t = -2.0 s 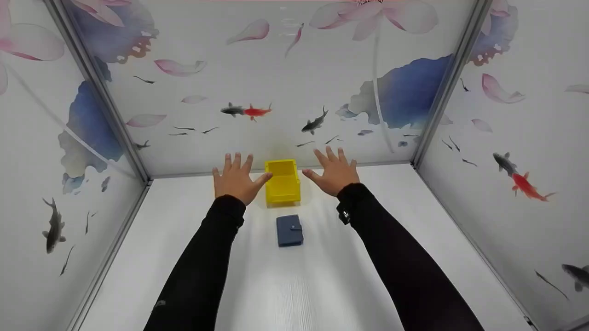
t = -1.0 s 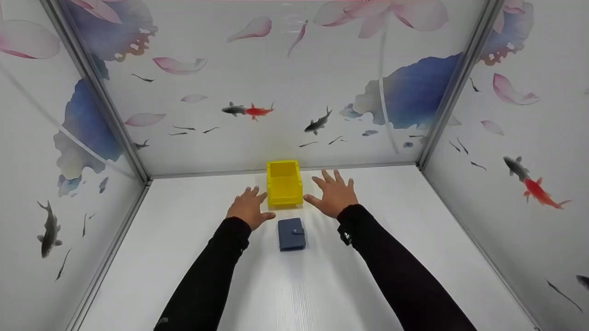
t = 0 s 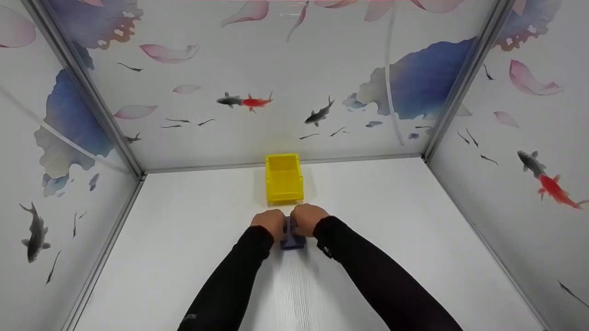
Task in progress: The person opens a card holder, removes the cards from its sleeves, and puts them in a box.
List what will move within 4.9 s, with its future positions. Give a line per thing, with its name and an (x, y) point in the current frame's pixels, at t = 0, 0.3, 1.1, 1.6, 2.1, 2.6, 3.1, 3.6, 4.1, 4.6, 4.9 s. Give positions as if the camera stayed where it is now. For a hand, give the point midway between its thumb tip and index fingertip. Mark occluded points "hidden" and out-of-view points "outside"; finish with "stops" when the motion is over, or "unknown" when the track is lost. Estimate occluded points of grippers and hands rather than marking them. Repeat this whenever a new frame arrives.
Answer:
left hand: (284, 234) (285, 231) (286, 227) (289, 227) (291, 234) (296, 235) (284, 226) (273, 230) (286, 232) (291, 235) (291, 240)
right hand: (302, 230) (300, 232) (297, 230) (308, 230) (316, 233) (319, 235) (318, 235) (319, 237) (317, 236) (314, 236) (308, 233)

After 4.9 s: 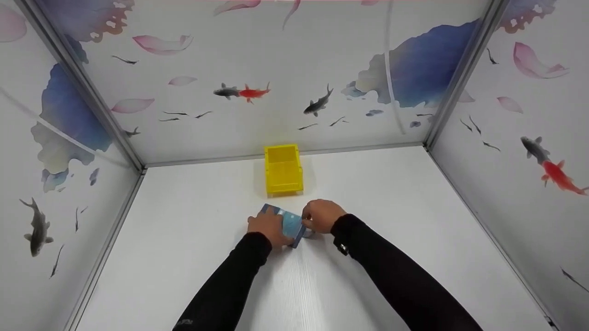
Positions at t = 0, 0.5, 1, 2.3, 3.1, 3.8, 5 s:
dark blue card holder: (284, 225) (288, 230) (292, 225) (295, 229) (293, 231) (295, 230) (301, 228)
teal card: (291, 225) (291, 239) (289, 232) (290, 230) (289, 231) (293, 229) (286, 174)
right hand: (308, 224) (299, 226) (309, 231) (301, 231) (300, 232) (305, 232) (291, 179)

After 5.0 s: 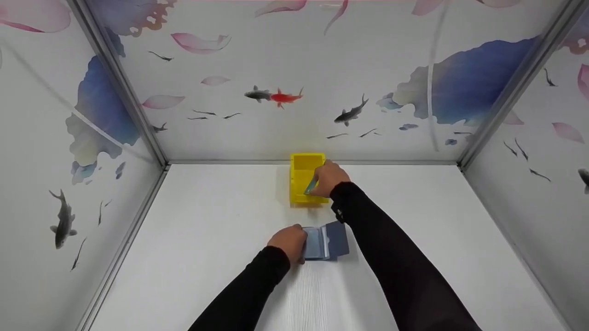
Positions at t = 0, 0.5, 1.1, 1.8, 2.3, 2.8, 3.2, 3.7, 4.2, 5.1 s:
left hand: (307, 252) (308, 251) (305, 253) (324, 238) (330, 254) (314, 248) stops
right hand: (317, 191) (315, 191) (315, 216) (334, 238) (334, 235) (330, 242) (322, 246) (318, 245) (318, 245) (334, 239)

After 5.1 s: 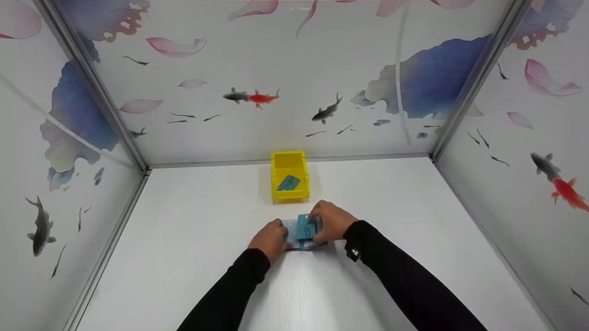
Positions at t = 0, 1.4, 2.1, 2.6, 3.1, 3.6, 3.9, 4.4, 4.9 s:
teal card: (306, 227) (288, 183) stops
left hand: (294, 243) (294, 242) (298, 239) (311, 241) (306, 235) (302, 228) (309, 228) (312, 247) (296, 245)
right hand: (315, 231) (296, 182) (301, 199) (320, 235) (324, 227) (323, 229) (322, 230) (323, 226) (311, 243)

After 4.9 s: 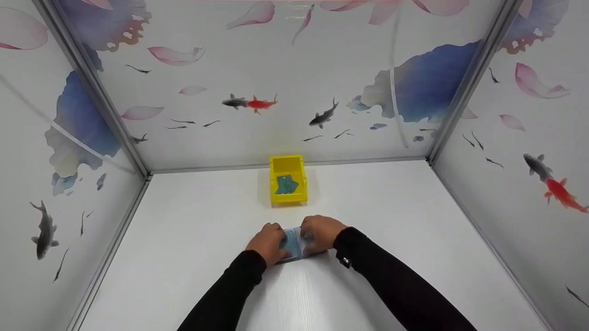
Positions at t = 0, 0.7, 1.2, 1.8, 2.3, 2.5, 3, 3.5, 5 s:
teal card: (290, 244) (290, 246) (289, 245) (289, 244) (289, 245) (290, 245) (301, 231) (294, 190) (283, 185)
right hand: (309, 245) (300, 248) (298, 248) (296, 246) (295, 247) (298, 247) (311, 232) (303, 196) (306, 237)

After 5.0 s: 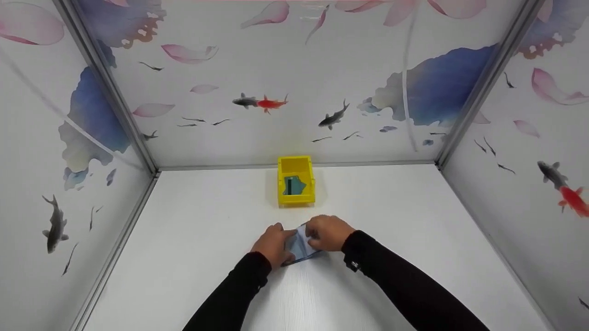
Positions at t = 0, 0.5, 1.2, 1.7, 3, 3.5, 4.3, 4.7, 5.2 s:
teal card: hidden hidden hidden (295, 246) (294, 246) (295, 246) (307, 212) (303, 184) (297, 185)
left hand: (300, 246) (313, 232) (307, 252) (296, 252) stops
right hand: (314, 239) (321, 245) (309, 245) (307, 248) (301, 249) (304, 249) (315, 215) (310, 188) (307, 187)

